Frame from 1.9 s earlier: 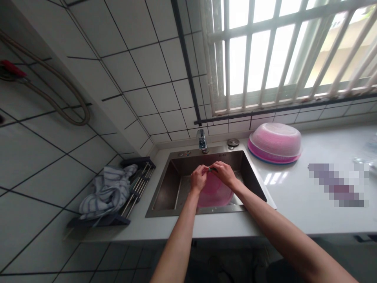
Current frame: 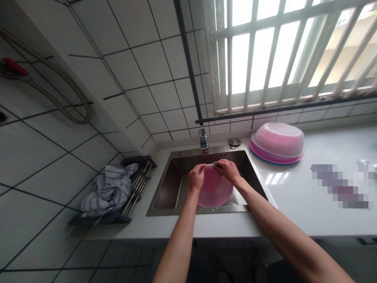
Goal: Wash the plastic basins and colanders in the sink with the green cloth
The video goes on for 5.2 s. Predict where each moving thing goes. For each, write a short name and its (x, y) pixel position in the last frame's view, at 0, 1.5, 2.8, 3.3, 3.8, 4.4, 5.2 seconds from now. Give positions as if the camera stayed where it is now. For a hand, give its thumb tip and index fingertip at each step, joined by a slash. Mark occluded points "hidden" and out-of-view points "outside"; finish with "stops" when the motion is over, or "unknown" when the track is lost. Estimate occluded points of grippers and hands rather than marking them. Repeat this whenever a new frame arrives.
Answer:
left hand: (206, 168)/(209, 165) (204, 169)/(208, 164) (206, 170)/(209, 168) (204, 169)/(206, 166) (206, 169)/(208, 167) (203, 168)/(205, 166) (198, 167)/(199, 164)
right hand: (215, 167)/(213, 165) (217, 167)/(213, 164) (213, 168)/(211, 167) (214, 167)/(212, 166) (213, 167)/(210, 167) (215, 166)/(211, 166) (223, 162)/(220, 161)

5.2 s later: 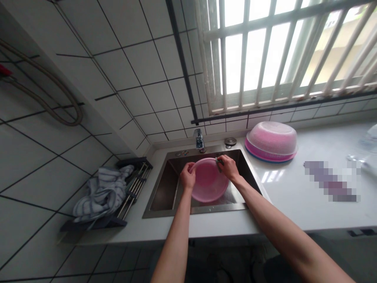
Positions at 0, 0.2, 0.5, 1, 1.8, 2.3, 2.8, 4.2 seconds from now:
pink plastic basin: (209, 181) (212, 183) (212, 186) (211, 187) (212, 188) (210, 181) (210, 187) (211, 188)
green cloth: (219, 164) (216, 164) (216, 165) (214, 170) (209, 168) (214, 162) (211, 165) (209, 167)
left hand: (195, 168)/(196, 165) (200, 171)/(203, 166) (200, 169)/(204, 163) (203, 169)/(207, 165) (203, 169)/(206, 167) (195, 170)/(197, 163) (201, 168)/(204, 165) (203, 168)/(205, 167)
right hand: (219, 162)/(217, 161) (217, 165)/(214, 163) (216, 165)/(213, 163) (213, 167)/(210, 166) (210, 169)/(207, 168) (215, 164)/(212, 163) (212, 167)/(208, 165) (210, 168)/(208, 167)

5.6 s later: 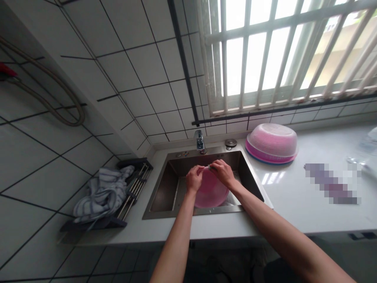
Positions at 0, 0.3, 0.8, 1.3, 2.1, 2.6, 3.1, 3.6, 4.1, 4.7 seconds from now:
right hand: (211, 169)/(209, 168) (214, 166)/(212, 165) (215, 166)/(213, 166) (215, 164)/(212, 162) (215, 166)/(212, 165) (212, 168)/(210, 167) (212, 169)/(208, 167) (218, 166)/(215, 164) (213, 169)/(209, 167) (211, 169)/(208, 169)

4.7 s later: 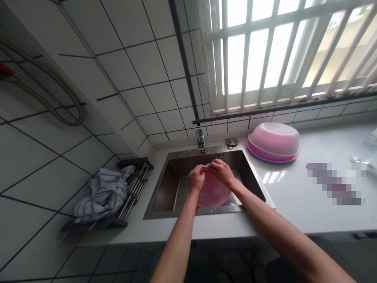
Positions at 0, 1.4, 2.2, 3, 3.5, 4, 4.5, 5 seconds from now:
left hand: (205, 170)/(208, 169) (204, 170)/(206, 169) (204, 169)/(206, 167) (202, 169)/(204, 167) (198, 169)/(199, 167) (201, 170)/(202, 167) (202, 169)/(204, 168) (205, 170)/(207, 168)
right hand: (212, 168)/(209, 168) (212, 169)/(209, 168) (213, 168)/(209, 167) (213, 167)/(211, 167) (218, 161)/(217, 162) (212, 166)/(210, 167) (215, 169)/(214, 166) (210, 170)/(208, 172)

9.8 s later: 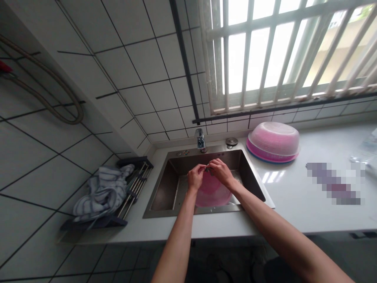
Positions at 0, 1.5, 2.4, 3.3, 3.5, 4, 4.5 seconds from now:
pink plastic basin: (213, 189) (213, 189) (208, 185) (211, 184) (212, 187) (212, 187) (201, 173)
green cloth: (210, 169) (210, 171) (217, 168) (217, 165) (212, 170) (212, 168) (218, 164)
left hand: (204, 168)/(206, 167) (205, 169)/(206, 168) (198, 168)/(200, 164) (199, 167)/(201, 164) (203, 168)/(205, 165) (201, 167)/(203, 165) (182, 169)/(180, 167)
right hand: (213, 169)/(208, 169) (215, 169)/(209, 170) (221, 167)/(217, 167) (218, 165)/(214, 164) (216, 168)/(210, 166) (215, 167)/(209, 165) (220, 163)/(219, 160)

